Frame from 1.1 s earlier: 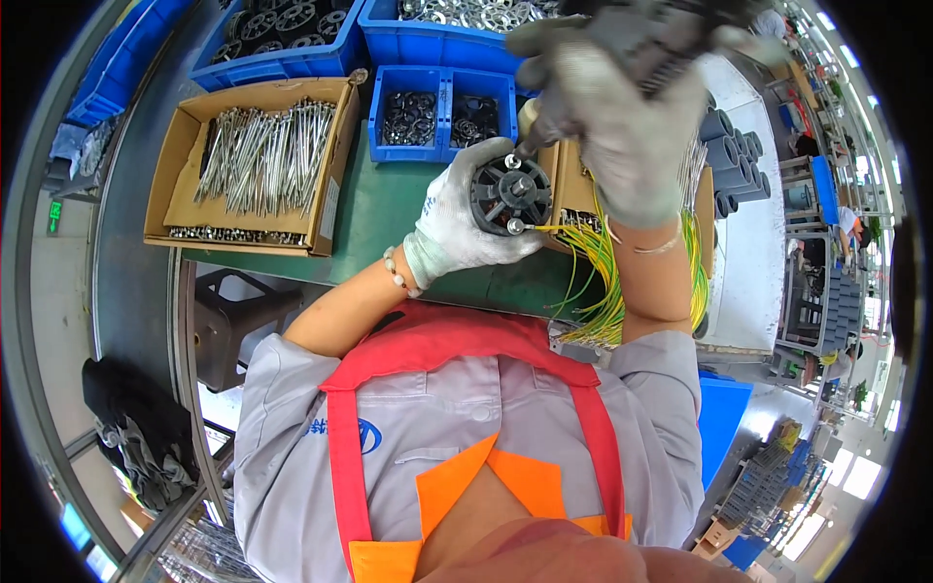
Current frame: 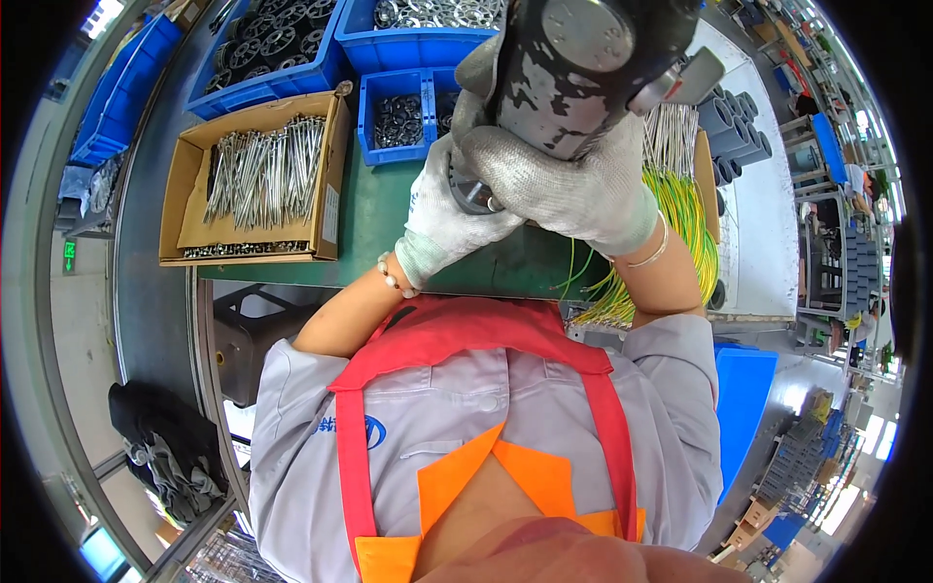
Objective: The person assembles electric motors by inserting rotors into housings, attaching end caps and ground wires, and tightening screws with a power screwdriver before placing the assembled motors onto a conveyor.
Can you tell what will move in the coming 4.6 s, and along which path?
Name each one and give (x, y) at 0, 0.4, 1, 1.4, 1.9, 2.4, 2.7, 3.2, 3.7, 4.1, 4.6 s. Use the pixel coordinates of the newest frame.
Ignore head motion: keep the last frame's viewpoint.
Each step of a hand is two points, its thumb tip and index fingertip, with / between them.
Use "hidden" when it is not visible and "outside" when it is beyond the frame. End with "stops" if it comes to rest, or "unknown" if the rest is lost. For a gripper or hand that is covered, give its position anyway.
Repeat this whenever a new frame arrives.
black power screwdriver: (571, 76) (573, 67) (490, 49) (552, 42) (507, 11) outside outside stops
grey cylindrical motor with ground wire: (478, 184) (476, 180) (487, 174) (507, 169) (458, 111) (190, 326) (154, 341) (149, 332) (151, 326) (128, 295) (128, 295)
left hand: (520, 212)/(473, 137) (528, 217)/(477, 135) (503, 220)/(465, 168) (506, 238)/(445, 129) (468, 82)/(478, 76) (290, 205)/(323, 172) (208, 279)/(191, 259) (151, 342)/(162, 336) (151, 315)/(132, 321) (306, 198)/(303, 169) (415, 124)/(417, 125)
right hand: (482, 154)/(462, 92) (472, 135)/(458, 60) (443, 66)/(434, 7) (620, 45)/outside (501, 210)/(473, 193) (402, 296)/(392, 284) (426, 241)/(405, 221) (575, 168)/(568, 154) (531, 4)/outside (484, 30)/(482, 23) (497, 196)/(476, 182)

